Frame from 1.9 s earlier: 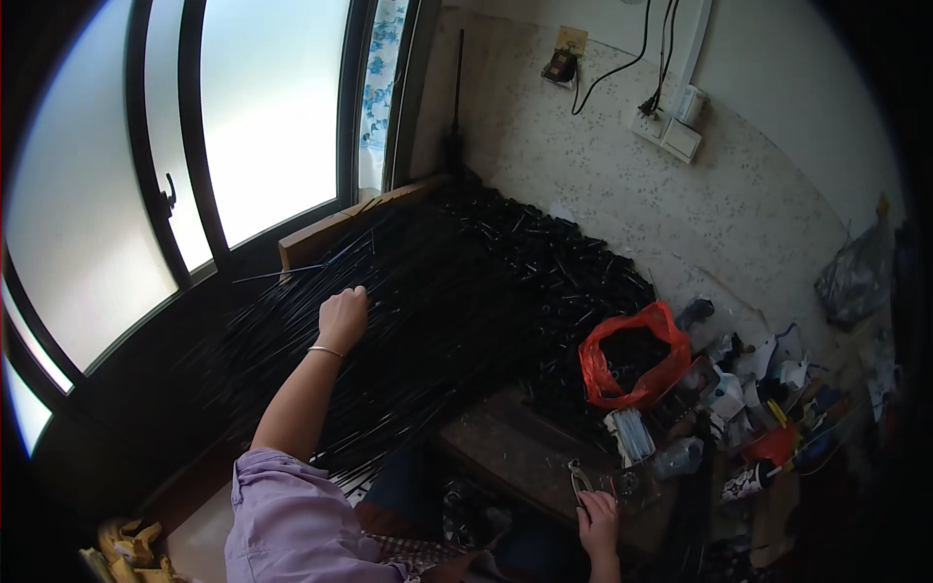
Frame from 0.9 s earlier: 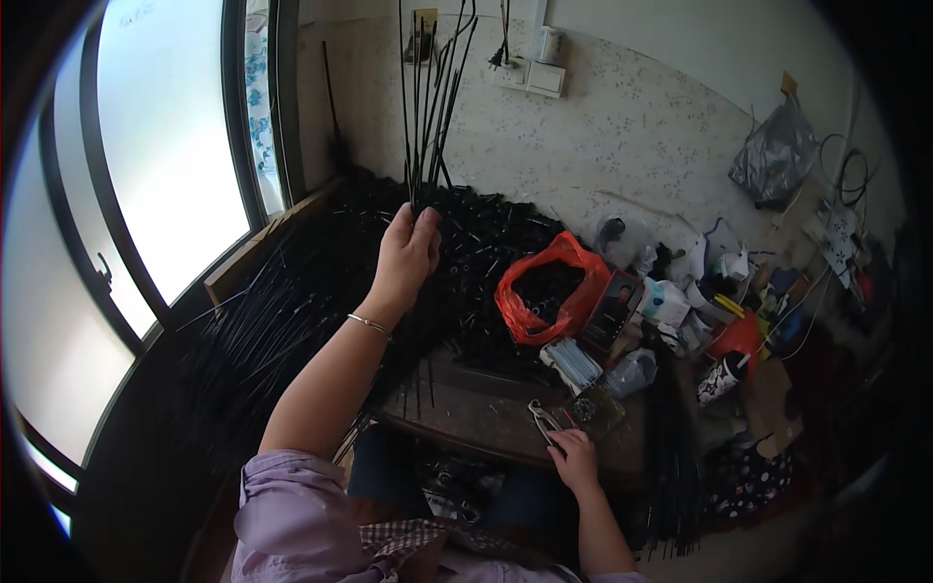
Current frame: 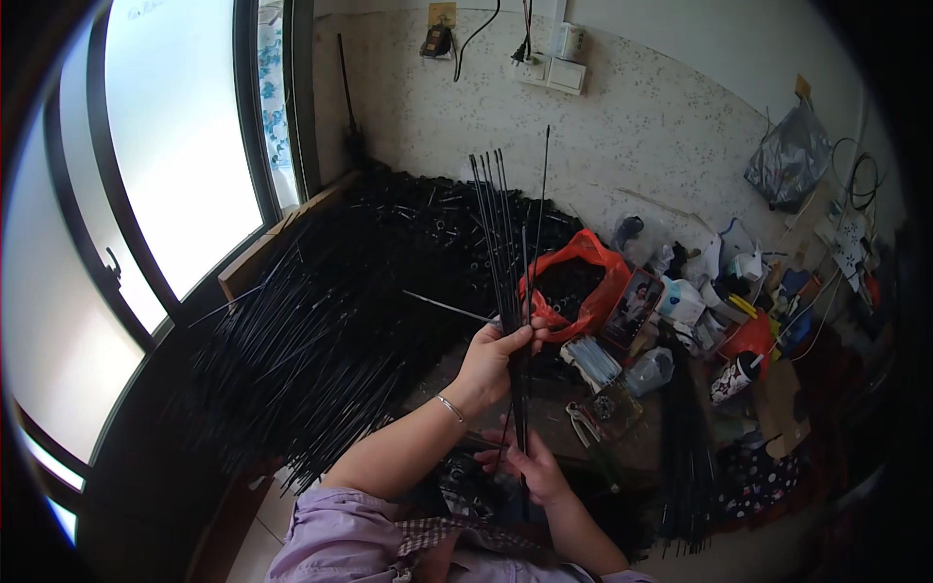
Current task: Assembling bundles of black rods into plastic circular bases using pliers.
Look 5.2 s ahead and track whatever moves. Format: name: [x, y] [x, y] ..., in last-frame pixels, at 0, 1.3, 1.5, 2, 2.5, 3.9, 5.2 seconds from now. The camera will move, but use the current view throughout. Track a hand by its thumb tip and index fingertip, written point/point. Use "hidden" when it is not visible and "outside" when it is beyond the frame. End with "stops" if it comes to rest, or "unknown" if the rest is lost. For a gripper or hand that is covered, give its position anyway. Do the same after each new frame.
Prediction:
bundle of black rods: [515, 321] [530, 317] [535, 347] [549, 348] [453, 345] [516, 430] [510, 421]
left hand: [528, 325]/[532, 311] [468, 304]/[489, 320] [545, 350]/[556, 356] [549, 388]/[555, 393] [475, 334]/[490, 325] [516, 462]/[531, 444] [504, 472]/[522, 467]
right hand: [510, 446]/[508, 418] [532, 412]/[523, 408] [510, 451]/[514, 431] [568, 385]/[577, 371] [556, 492]/[552, 496] [589, 338]/[557, 346] [531, 370]/[506, 377]

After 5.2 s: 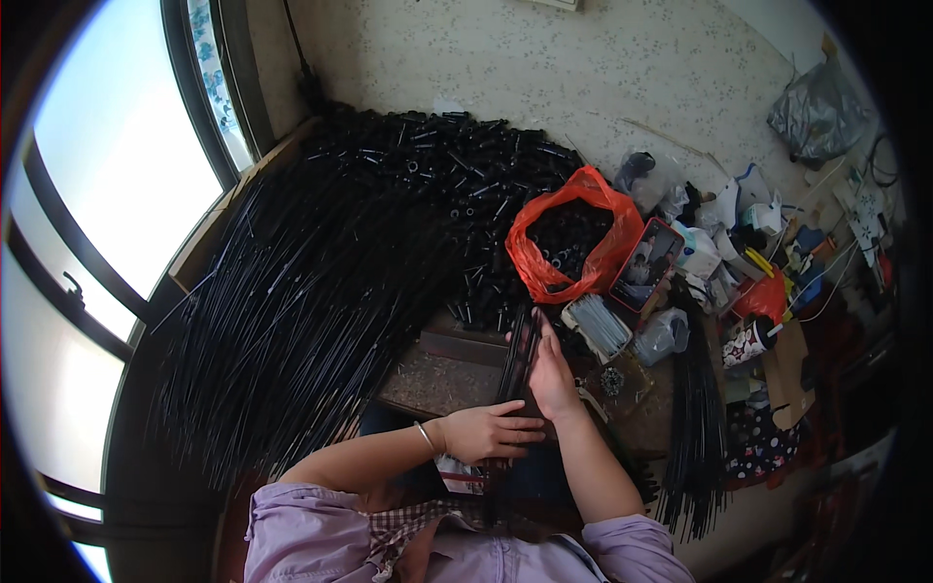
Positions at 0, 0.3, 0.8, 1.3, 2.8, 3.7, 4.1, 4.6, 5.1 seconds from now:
bundle of black rods: [507, 401] [506, 404] [506, 392] [507, 403] [516, 400] [501, 404] [492, 415] stops
thin metal wire: hidden hidden hidden hidden [576, 413] [532, 424] [518, 395] hidden hidden
thin metal wire: hidden hidden hidden hidden hidden hidden hidden [609, 314] [521, 347]
left hand: [502, 458]/[522, 452] [504, 455]/[523, 445] [511, 445]/[531, 423] [518, 449]/[531, 424] [553, 425]/[563, 409] [532, 447]/[547, 408] [483, 445]/[512, 399] [475, 442]/[502, 412] [473, 452]/[503, 412]
right hand: [530, 340]/[501, 348] [537, 357]/[530, 357] [513, 438]/[511, 419] [530, 448]/[517, 415] [596, 429]/[588, 415] [559, 439]/[545, 419] [552, 419]/[543, 408] [611, 317]/[612, 311] [539, 351]/[536, 345]

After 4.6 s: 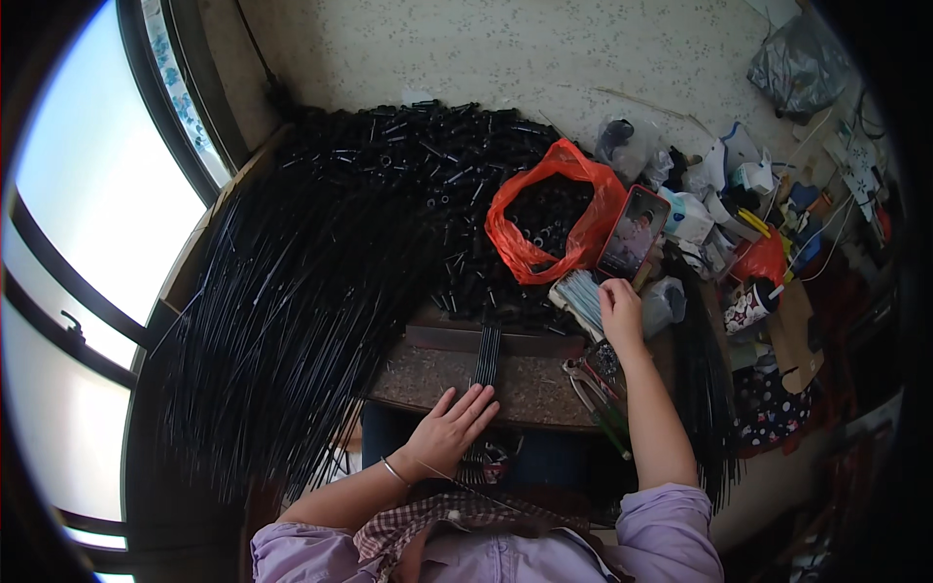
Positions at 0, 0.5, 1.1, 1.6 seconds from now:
thin metal wire: [598, 291] [510, 334] [498, 331] [513, 328]
right hand: [600, 295]/[601, 289] [529, 336]/[525, 331] [521, 333]/[516, 329] [535, 327]/[535, 318]

